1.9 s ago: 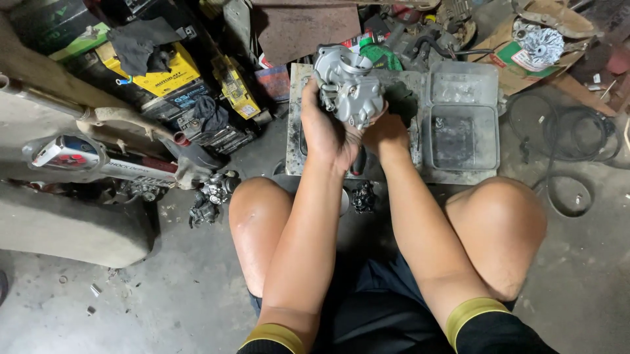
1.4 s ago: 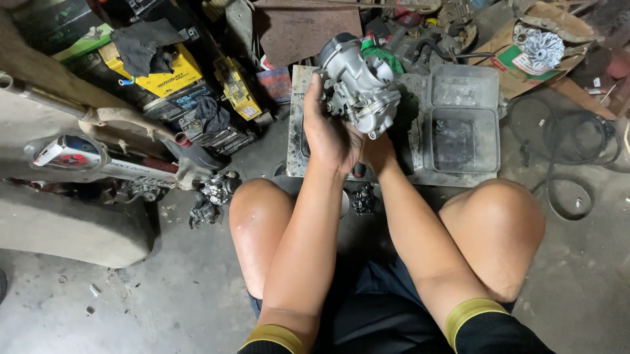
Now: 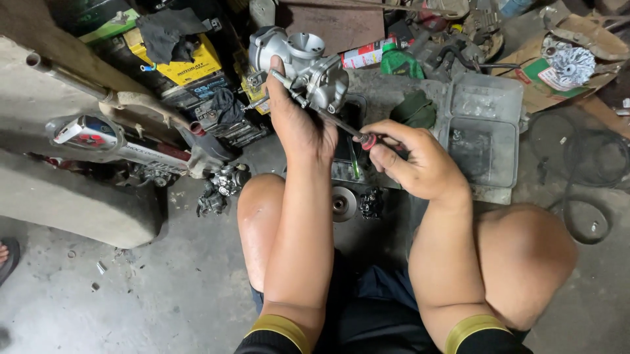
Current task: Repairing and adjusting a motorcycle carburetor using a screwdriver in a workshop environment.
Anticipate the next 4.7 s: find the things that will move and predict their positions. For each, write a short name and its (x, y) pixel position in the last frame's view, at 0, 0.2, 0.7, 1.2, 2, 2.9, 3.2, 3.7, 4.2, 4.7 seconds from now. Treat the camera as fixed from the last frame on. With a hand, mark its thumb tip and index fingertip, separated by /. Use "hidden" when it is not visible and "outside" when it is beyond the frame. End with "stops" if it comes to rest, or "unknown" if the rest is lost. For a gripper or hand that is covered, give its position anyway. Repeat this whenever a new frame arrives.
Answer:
silver motorcycle carburetor: (300, 69) (296, 71) (292, 72) (344, 82) (404, 116) (397, 113) (390, 110) (377, 107) (386, 112) (387, 111)
screwdriver with red and black handle: (362, 138) (350, 142) (349, 143) (420, 90) (462, 85) (482, 105) (463, 100) (464, 93) (462, 111) (460, 112)
left hand: (271, 65)/(286, 57) (270, 70)/(287, 51) (268, 73)/(285, 53) (316, 80)/(360, 53) (378, 110)/(397, 103) (371, 112)/(392, 104) (365, 109)/(388, 102) (355, 109)/(372, 94) (362, 111)/(372, 89) (361, 109)/(370, 90)
right hand: (374, 153)/(363, 137) (362, 157)/(353, 142) (361, 157)/(352, 142) (424, 103)/(410, 92) (462, 97)/(457, 77) (524, 96)/(509, 87) (506, 91)/(503, 75) (536, 95)/(538, 89) (519, 94)/(524, 74) (495, 98)/(497, 93)

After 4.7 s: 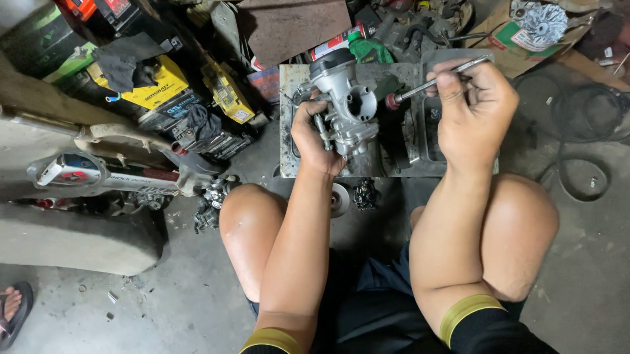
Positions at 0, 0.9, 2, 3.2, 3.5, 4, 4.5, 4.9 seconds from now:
silver motorcycle carburetor: (345, 103) (311, 89) (255, 83) (238, 69) (239, 68) (219, 69) (250, 73) (241, 82)
screwdriver with red and black handle: (408, 94) (426, 62) (317, 146) (314, 149) (314, 145) (306, 138) (327, 147) (327, 153)
left hand: (318, 106)/(325, 85) (275, 85)/(311, 62) (231, 85)/(251, 63) (235, 94)/(215, 78) (241, 89)/(215, 70) (220, 89)/(202, 76) (237, 88)/(226, 71) (239, 102)/(208, 77)
right hand: (439, 74)/(441, 69) (416, 84)/(400, 62) (336, 156)/(325, 153) (320, 157)/(313, 164) (319, 155)/(316, 160) (300, 150)/(303, 130) (330, 161)/(331, 173) (330, 164)/(331, 178)

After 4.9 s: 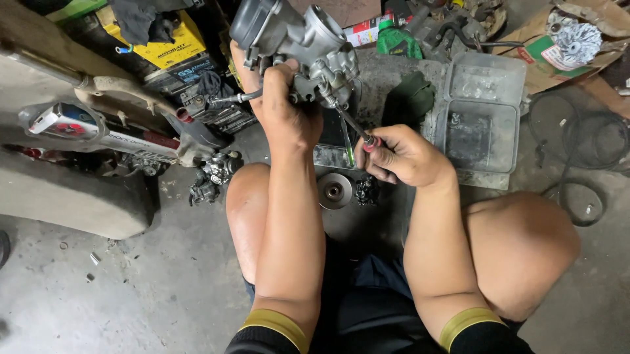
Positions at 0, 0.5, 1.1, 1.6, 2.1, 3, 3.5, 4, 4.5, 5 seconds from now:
silver motorcycle carburetor: (297, 44) (271, 37) (278, 47) (269, 43) (253, 41) (250, 39) (243, 35) (257, 38) (266, 37) (248, 40)
screwdriver with red and black handle: (367, 139) (356, 125) (363, 141) (356, 135) (355, 118) (352, 123) (353, 114) (360, 121) (354, 131) (348, 113)
left hand: (290, 67)/(263, 32) (260, 63)/(234, 28) (268, 70)/(250, 47) (261, 67)/(231, 38) (241, 70)/(202, 41) (241, 64)/(228, 48) (236, 61)/(221, 47) (247, 64)/(229, 49) (257, 60)/(237, 42) (239, 65)/(223, 54)
right hand: (371, 151)/(364, 166) (344, 141)/(349, 128) (373, 159)/(356, 164) (361, 150)/(348, 152) (349, 133)/(357, 110) (358, 140)/(349, 133) (354, 132)/(360, 106) (361, 142)/(373, 130) (370, 147)/(361, 140) (352, 126)/(351, 115)

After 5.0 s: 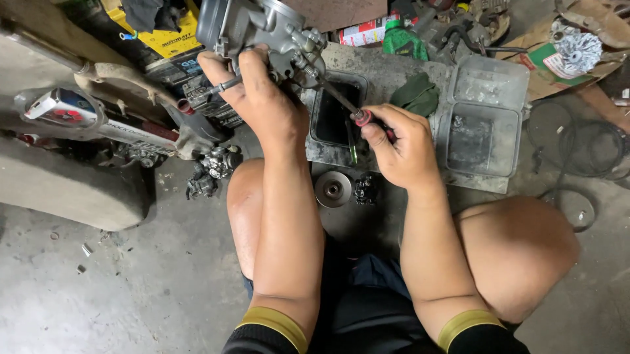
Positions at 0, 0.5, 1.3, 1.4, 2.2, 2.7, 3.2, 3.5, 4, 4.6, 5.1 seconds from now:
silver motorcycle carburetor: (264, 33) (278, 35) (277, 35) (279, 37) (281, 44) (286, 42) (281, 43) (291, 41) (284, 42) (261, 37) (285, 44)
screwdriver with red and black handle: (357, 114) (362, 138) (372, 124) (371, 129) (375, 124) (373, 142) (379, 120) (371, 139) (377, 128) (367, 119) (374, 116)
left hand: (253, 58)/(237, 45) (266, 59)/(254, 44) (264, 58)/(251, 42) (263, 61)/(248, 41) (272, 70)/(259, 55) (277, 67)/(262, 49) (272, 68)/(261, 59) (277, 62)/(269, 46) (271, 65)/(258, 48) (248, 58)/(236, 44) (268, 56)/(268, 57)
right hand: (362, 127)/(361, 116) (381, 137)/(357, 159) (374, 140)/(375, 123) (375, 146)/(368, 139) (372, 138)/(372, 127) (390, 146)/(368, 168) (379, 137)/(380, 112) (387, 145)/(355, 149) (379, 148)/(378, 138) (360, 133)/(378, 107) (368, 135)/(382, 116)

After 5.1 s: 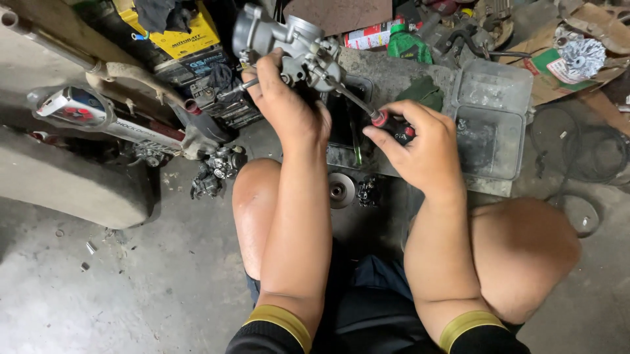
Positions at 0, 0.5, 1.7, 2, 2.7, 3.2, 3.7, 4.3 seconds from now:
silver motorcycle carburetor: (288, 45) (353, 53) (434, 74) (431, 75) (437, 65) (394, 59) (387, 74) (389, 79)
screwdriver with red and black handle: (374, 115) (446, 91) (481, 91) (473, 91) (470, 96) (468, 90) (434, 144) (425, 151)
left hand: (271, 57)/(271, 57) (291, 39)/(333, 32) (417, 60)/(404, 68) (415, 59)/(396, 48) (459, 119)/(426, 23) (393, 74)/(374, 21) (350, 68)/(375, 29) (364, 78)/(385, 41)
right hand: (368, 133)/(382, 115) (418, 107)/(426, 107) (450, 104)/(452, 104) (437, 110)/(443, 97) (441, 116)/(440, 113) (460, 100)/(443, 98) (442, 165)/(436, 131) (439, 169)/(426, 143)

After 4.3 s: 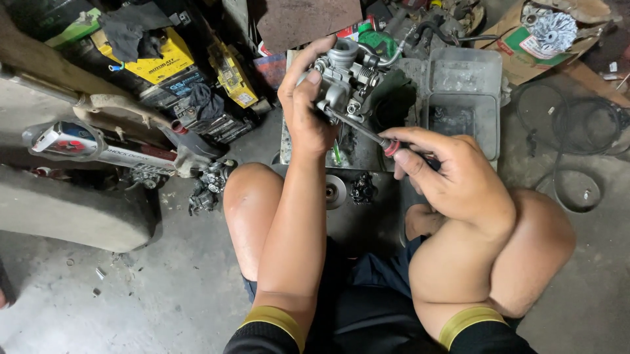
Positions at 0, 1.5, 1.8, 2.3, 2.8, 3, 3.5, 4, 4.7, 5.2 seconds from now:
silver motorcycle carburetor: (341, 81) (329, 85) (327, 84) (324, 84) (327, 83) (340, 86) (358, 99) (369, 93) (350, 96) (345, 109)
screwdriver with red and black handle: (386, 144) (386, 140) (386, 137) (388, 132) (387, 136) (393, 135) (430, 104) (399, 94) (385, 101) (397, 121)
left hand: (316, 83)/(332, 46) (330, 85)/(335, 55) (329, 84)/(331, 55) (327, 79)/(328, 56) (326, 77)/(322, 50) (341, 88)/(336, 53) (311, 68)/(351, 56) (331, 71)/(360, 55) (322, 89)/(344, 64) (317, 71)/(339, 78)
right hand: (401, 159)/(386, 137) (394, 155)/(386, 142) (395, 150)/(392, 132) (389, 151)/(392, 119) (404, 156)/(392, 136) (411, 156)/(395, 138) (407, 147)/(426, 116) (371, 122)/(404, 97) (368, 128)/(391, 101) (401, 143)/(402, 118)

